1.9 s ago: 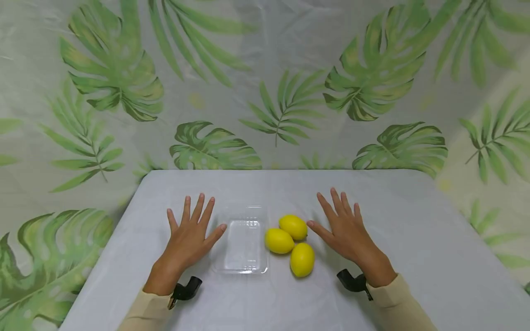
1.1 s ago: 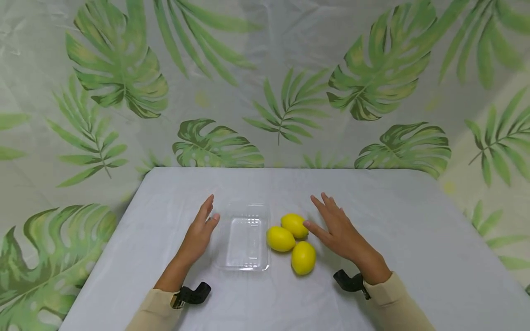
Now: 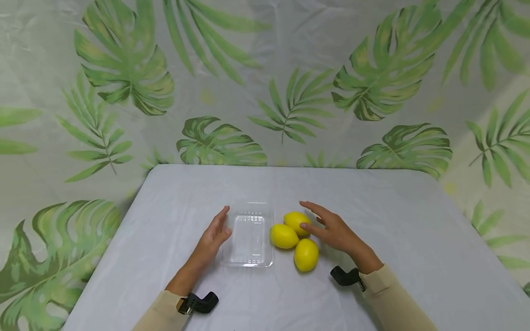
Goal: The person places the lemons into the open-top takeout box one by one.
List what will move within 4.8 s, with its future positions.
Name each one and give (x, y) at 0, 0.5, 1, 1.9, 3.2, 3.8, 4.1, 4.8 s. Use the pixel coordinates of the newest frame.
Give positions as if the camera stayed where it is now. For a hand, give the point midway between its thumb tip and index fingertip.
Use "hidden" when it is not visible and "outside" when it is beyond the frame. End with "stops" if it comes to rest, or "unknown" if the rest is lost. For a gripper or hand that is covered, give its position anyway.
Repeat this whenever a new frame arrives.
yellow lemon: (297, 223) (297, 223) (298, 224) (297, 224) (301, 216) (303, 213) (303, 212) (301, 206)

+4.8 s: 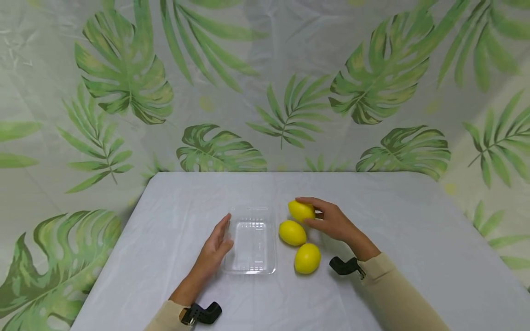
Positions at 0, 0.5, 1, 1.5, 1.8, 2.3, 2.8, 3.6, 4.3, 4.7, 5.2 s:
yellow lemon: (301, 211) (301, 210) (293, 210) (283, 210) (277, 211) (268, 213) (257, 219) (253, 225) (252, 230) stops
right hand: (303, 210) (302, 208) (294, 208) (285, 209) (278, 210) (269, 212) (259, 218) (253, 224) (250, 230) stops

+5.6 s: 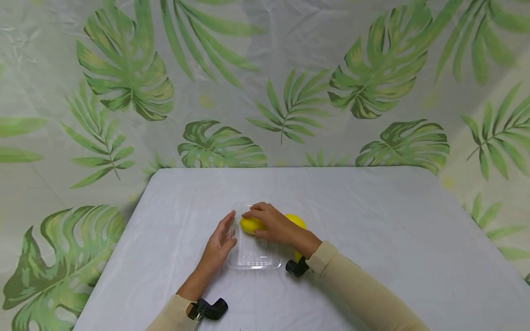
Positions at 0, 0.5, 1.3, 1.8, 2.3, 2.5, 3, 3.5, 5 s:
right hand: (252, 224) (251, 225) (256, 223) (269, 216) (281, 214) (286, 213) (289, 215) (291, 217) (290, 222)

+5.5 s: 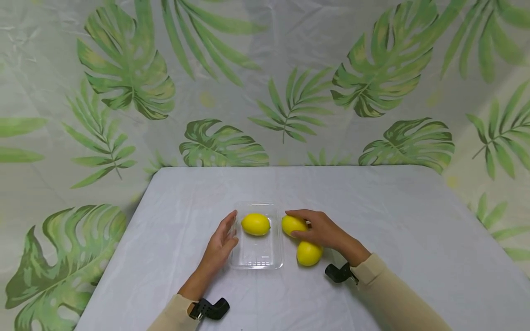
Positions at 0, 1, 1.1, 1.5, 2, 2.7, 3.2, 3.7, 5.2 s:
yellow lemon: (295, 226) (295, 224) (295, 223) (296, 220) (295, 219) (290, 219) (281, 224) (272, 230) (259, 244)
right hand: (292, 222) (292, 220) (292, 220) (293, 217) (294, 216) (288, 217) (279, 222) (270, 229) (256, 244)

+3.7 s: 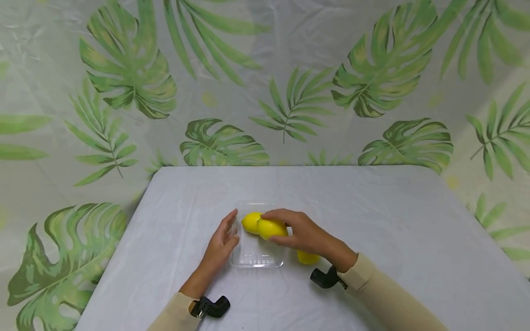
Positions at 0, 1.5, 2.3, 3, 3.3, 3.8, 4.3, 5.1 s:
yellow lemon: (272, 229) (260, 243) (257, 250) (257, 251) (257, 251) (257, 251) (258, 248) (259, 245)
right hand: (270, 228) (257, 242) (253, 249) (253, 251) (253, 252) (254, 250) (255, 248) (270, 239)

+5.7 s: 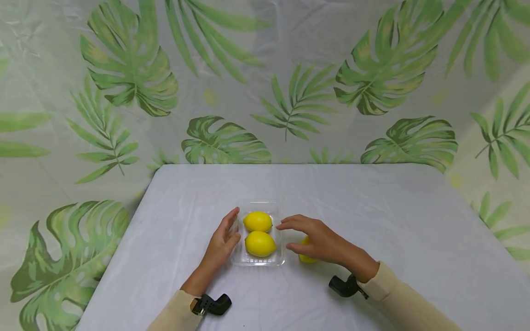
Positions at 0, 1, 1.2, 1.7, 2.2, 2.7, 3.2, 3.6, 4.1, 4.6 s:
yellow lemon: (309, 249) (309, 249) (309, 249) (310, 246) (310, 245) (310, 246) (306, 238) (301, 229) (288, 225) (274, 225)
right hand: (286, 237) (298, 240) (300, 240) (305, 243) (307, 245) (306, 245) (303, 237) (297, 229) (282, 225) (270, 225)

